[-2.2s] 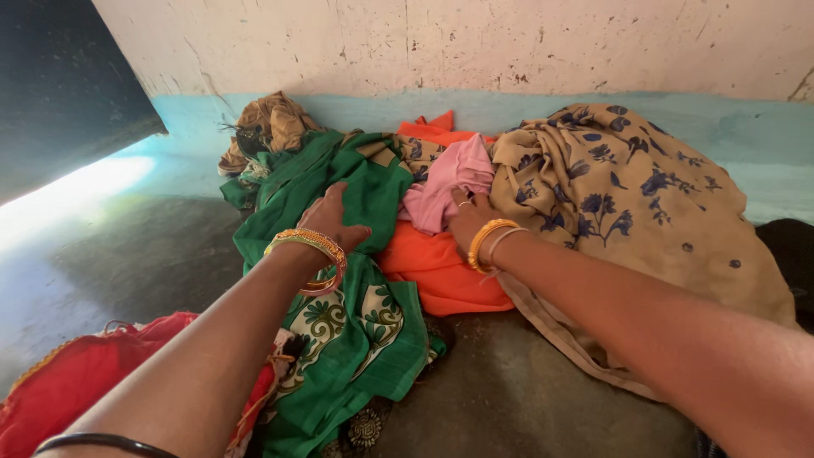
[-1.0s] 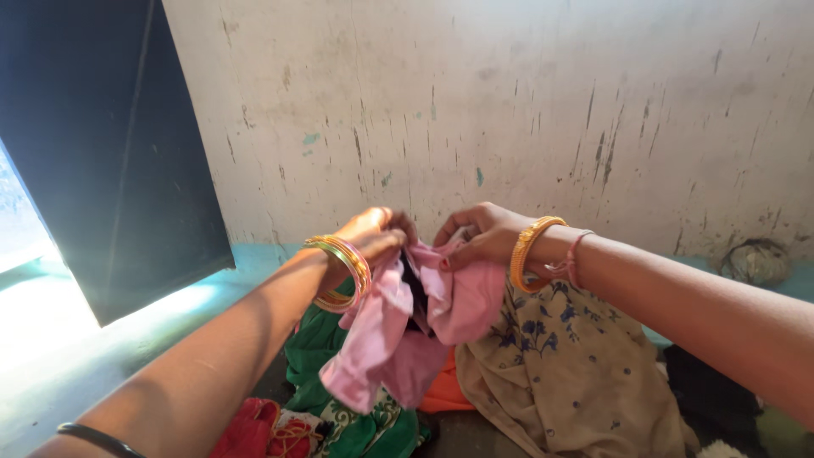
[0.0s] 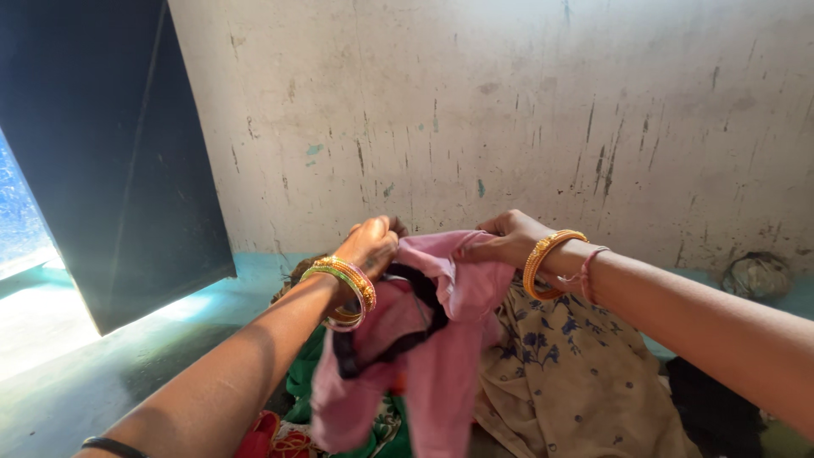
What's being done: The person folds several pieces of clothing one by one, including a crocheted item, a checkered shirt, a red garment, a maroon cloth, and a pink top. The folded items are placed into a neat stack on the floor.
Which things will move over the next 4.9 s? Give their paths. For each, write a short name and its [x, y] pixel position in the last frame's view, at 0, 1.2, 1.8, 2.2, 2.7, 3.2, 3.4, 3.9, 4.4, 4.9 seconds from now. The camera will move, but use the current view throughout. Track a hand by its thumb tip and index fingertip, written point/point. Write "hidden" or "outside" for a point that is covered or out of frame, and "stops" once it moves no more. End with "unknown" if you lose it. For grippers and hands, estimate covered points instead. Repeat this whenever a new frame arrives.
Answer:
pink top with dark collar: [413, 337] [445, 302] [427, 319] [422, 325] [426, 332] [436, 334] [440, 356] [447, 379] [437, 357] [455, 316]
left hand: [395, 231]/[399, 236] [372, 234]/[361, 224] [368, 196]/[358, 211] [360, 255]/[347, 255] [373, 254]/[358, 245] [356, 292]/[388, 252] [376, 269]/[368, 256] [392, 293]/[394, 290] [394, 254]/[395, 249] [421, 271]/[405, 246]
right hand: [461, 255]/[463, 250] [553, 196]/[524, 194] [498, 237]/[497, 236] [503, 278]/[498, 275] [524, 312]/[514, 289] [523, 267]/[517, 268] [523, 279]/[517, 281] [510, 297]/[524, 312] [506, 300]/[497, 290] [529, 186]/[537, 208]

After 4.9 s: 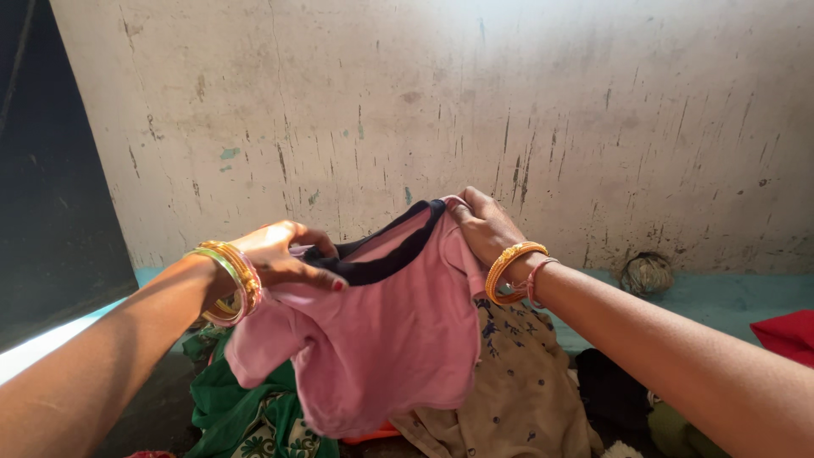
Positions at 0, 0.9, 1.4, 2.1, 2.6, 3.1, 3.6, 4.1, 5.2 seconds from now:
pink top with dark collar: [379, 328] [387, 279] [366, 337] [355, 317] [374, 340] [398, 284] [414, 327] [407, 346] [378, 364]
left hand: [341, 286]/[328, 260] [277, 232]/[288, 230] [325, 234]/[330, 244] [334, 261]/[363, 236] [306, 293]/[358, 299] [374, 240]/[412, 200] [354, 256]/[369, 247] [406, 237]/[403, 246] [407, 314]/[396, 268]
right hand: [447, 197]/[456, 218] [477, 184]/[466, 212] [408, 221]/[406, 228] [389, 266]/[380, 229] [401, 266]/[399, 254] [422, 223]/[394, 232] [413, 248]/[399, 245] [404, 257]/[388, 244] [388, 270]/[396, 226]

